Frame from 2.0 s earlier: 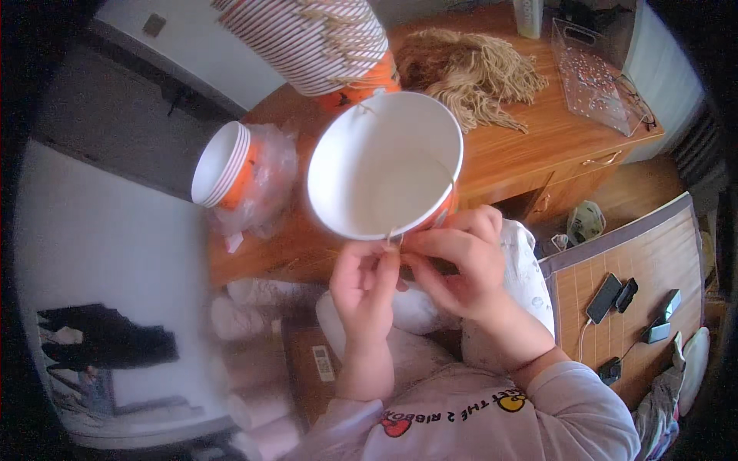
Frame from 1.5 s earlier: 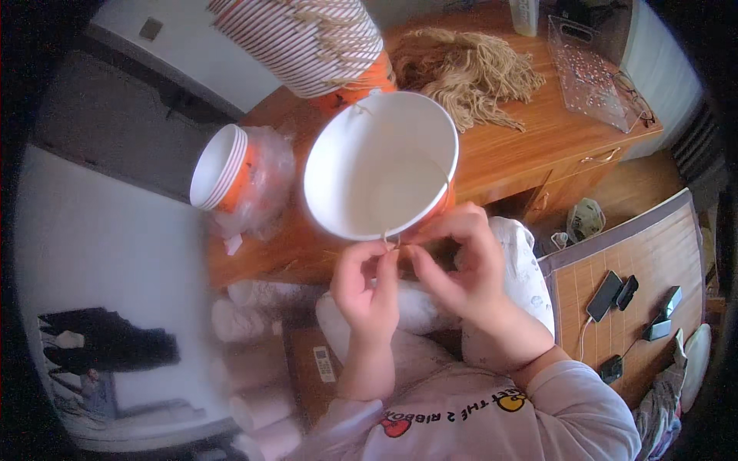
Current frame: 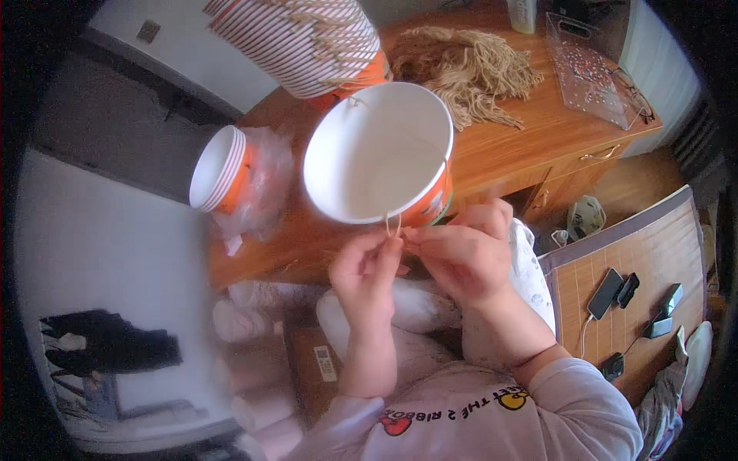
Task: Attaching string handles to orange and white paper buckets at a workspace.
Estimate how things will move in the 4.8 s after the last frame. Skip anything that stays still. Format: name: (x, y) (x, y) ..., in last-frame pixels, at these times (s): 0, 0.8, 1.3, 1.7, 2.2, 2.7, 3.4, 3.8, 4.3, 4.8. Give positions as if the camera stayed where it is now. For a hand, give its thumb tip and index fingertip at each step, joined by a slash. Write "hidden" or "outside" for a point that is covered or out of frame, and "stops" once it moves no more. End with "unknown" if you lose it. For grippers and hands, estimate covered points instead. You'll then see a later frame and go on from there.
left hand: (393, 241)/(385, 232) (384, 243)/(376, 230) (391, 246)/(386, 228) (386, 243)/(382, 230) (376, 239)/(384, 232) (389, 233)/(389, 222) (391, 235)/(390, 226) (408, 241)/(402, 225) (397, 236)/(392, 225) (388, 235)/(388, 227)

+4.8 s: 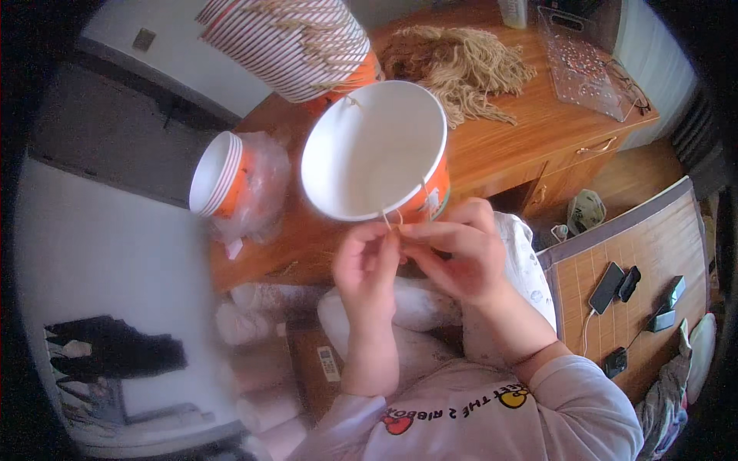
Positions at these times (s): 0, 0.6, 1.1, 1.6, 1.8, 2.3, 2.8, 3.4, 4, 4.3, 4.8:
tan twine string: (398, 220) (394, 221) (385, 216) (377, 222) (376, 225) (378, 227) (380, 225) (380, 227) (383, 230) (393, 232) (397, 228)
left hand: (383, 235)/(383, 227) (383, 237)/(382, 229) (373, 246)/(369, 234) (375, 248)/(369, 235) (369, 249)/(362, 238) (370, 246)/(362, 236) (378, 248)/(369, 240) (370, 247)/(367, 236) (369, 243)/(368, 237) (371, 240)/(372, 232) (394, 239)/(390, 227)
right hand: (409, 252)/(414, 234) (414, 246)/(420, 230) (390, 244)/(378, 227) (388, 252)/(381, 229) (389, 254)/(381, 233) (393, 248)/(390, 229) (393, 251)/(388, 228) (396, 251)/(400, 234) (405, 244)/(406, 227) (410, 239)/(438, 220) (415, 237)/(429, 219)

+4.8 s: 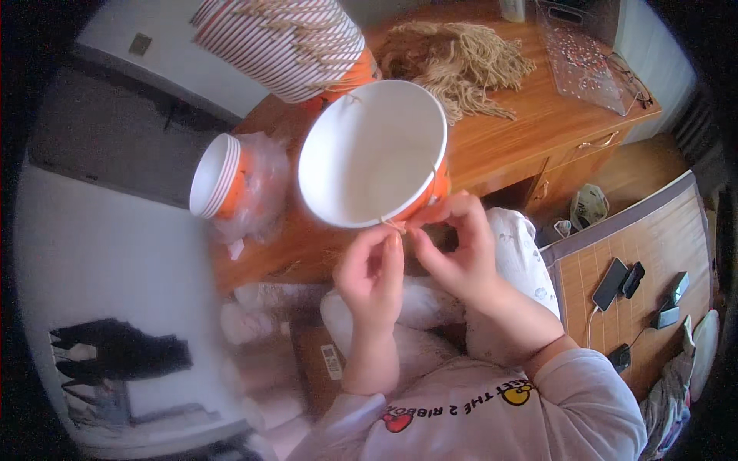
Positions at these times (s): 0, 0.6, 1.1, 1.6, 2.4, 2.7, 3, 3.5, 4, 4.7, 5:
orange and white paper bucket: (375, 156) (377, 157) (377, 156) (377, 155) (382, 159) (364, 276) (360, 298) hidden outside outside outside
tan twine string: (397, 227) (394, 230) (400, 243) (396, 235) (404, 213) (416, 199) (386, 210) hidden hidden hidden hidden
left hand: (394, 239)/(390, 227) (389, 239)/(391, 235) (377, 240)/(386, 242) (401, 254)/(396, 242) (385, 232)/(355, 228) (344, 348)/(340, 339) (316, 385)/(317, 375) unknown
right hand: (415, 236)/(429, 218) (420, 264)/(425, 254) (421, 265)/(439, 251) (422, 271)/(417, 260) (431, 287)/(435, 281) (450, 246)/(440, 210) (436, 197)/(394, 207) (478, 191)/(463, 176) (505, 192)/(486, 191) (495, 184)/(479, 190) (478, 190)/(470, 197)

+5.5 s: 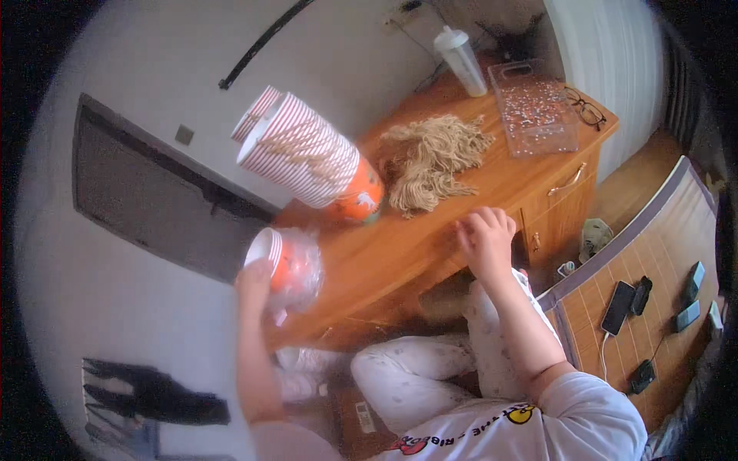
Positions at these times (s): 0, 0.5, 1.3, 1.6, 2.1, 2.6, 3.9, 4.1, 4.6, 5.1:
orange and white paper bucket: (262, 251) (252, 258) (252, 263) (244, 254) (255, 253) (350, 256) (366, 246) stops
tan twine string: hidden hidden (406, 90) (394, 125) (454, 287) (417, 315) (430, 312) (408, 315) (397, 315) (381, 308)
left hand: (265, 262)/(256, 255) (250, 262)/(251, 265) (262, 260)/(264, 246) (251, 257)/(252, 247) (266, 288)/(257, 284) (358, 294)/(360, 283) (405, 325)/(412, 340) (403, 325)/(413, 337) (401, 325)/(415, 319) (378, 322)/(383, 322)
right hand: (461, 227)/(467, 223) (451, 145)/(449, 134) (385, 19)/(393, 15) (360, 62)/(360, 64) (412, 245)/(426, 236) (378, 281)/(383, 290) (446, 337)/(444, 325) (402, 331)/(378, 288) (390, 322)/(383, 286) (371, 289)/(342, 277)

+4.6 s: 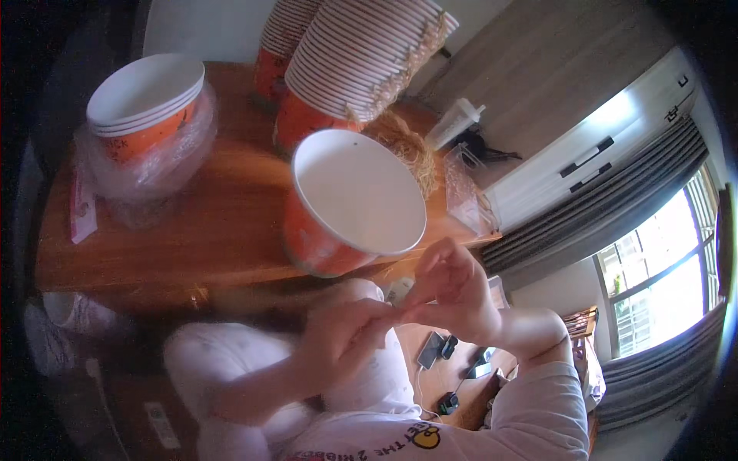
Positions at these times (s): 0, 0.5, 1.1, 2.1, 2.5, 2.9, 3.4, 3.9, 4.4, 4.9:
tan twine string: (398, 308) (375, 294) (359, 279) (362, 275) (372, 274) (363, 273) (371, 281) (361, 276) (352, 273) (359, 267)
left hand: (384, 321)/(391, 316) (367, 311)/(361, 313) (354, 302)/(348, 301) (358, 291)/(351, 286) (355, 294)/(350, 278) (353, 288)/(357, 279) (342, 280)/(343, 278) (347, 283)/(347, 272) (334, 279)/(338, 266) (350, 289)/(345, 278)
right hand: (406, 315)/(422, 269) (400, 267)/(408, 236) (390, 265)/(382, 241) (373, 256)/(354, 220) (397, 277)/(405, 245) (361, 307)/(387, 301) (375, 303)/(379, 297) (364, 308)/(375, 291) (356, 295)/(363, 281) (363, 290)/(367, 281)

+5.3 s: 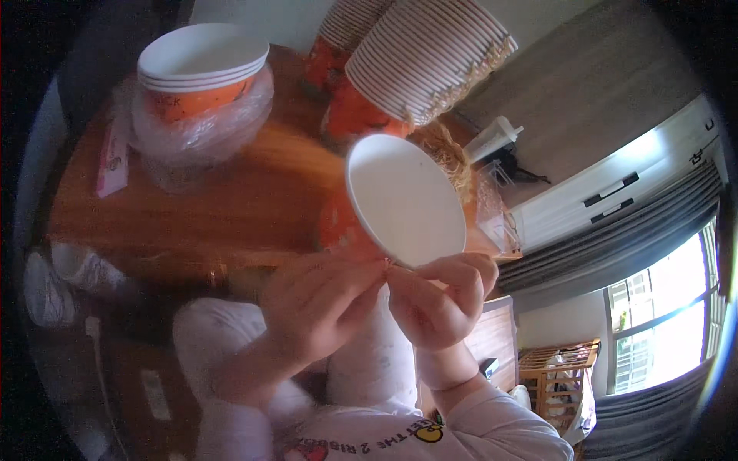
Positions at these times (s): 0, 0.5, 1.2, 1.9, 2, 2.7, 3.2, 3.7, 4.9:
tan twine string: (389, 263) (384, 262) (386, 262) (385, 263) (384, 263) (379, 260) (386, 263) (387, 262) (397, 287)
right hand: (388, 288)/(398, 272) (386, 294)/(398, 274) (388, 284)/(393, 267) (388, 281)/(398, 270) (389, 280)/(409, 272) (385, 286)/(396, 257) (394, 287)/(398, 268) (391, 287)/(406, 265) (397, 296)/(436, 290)

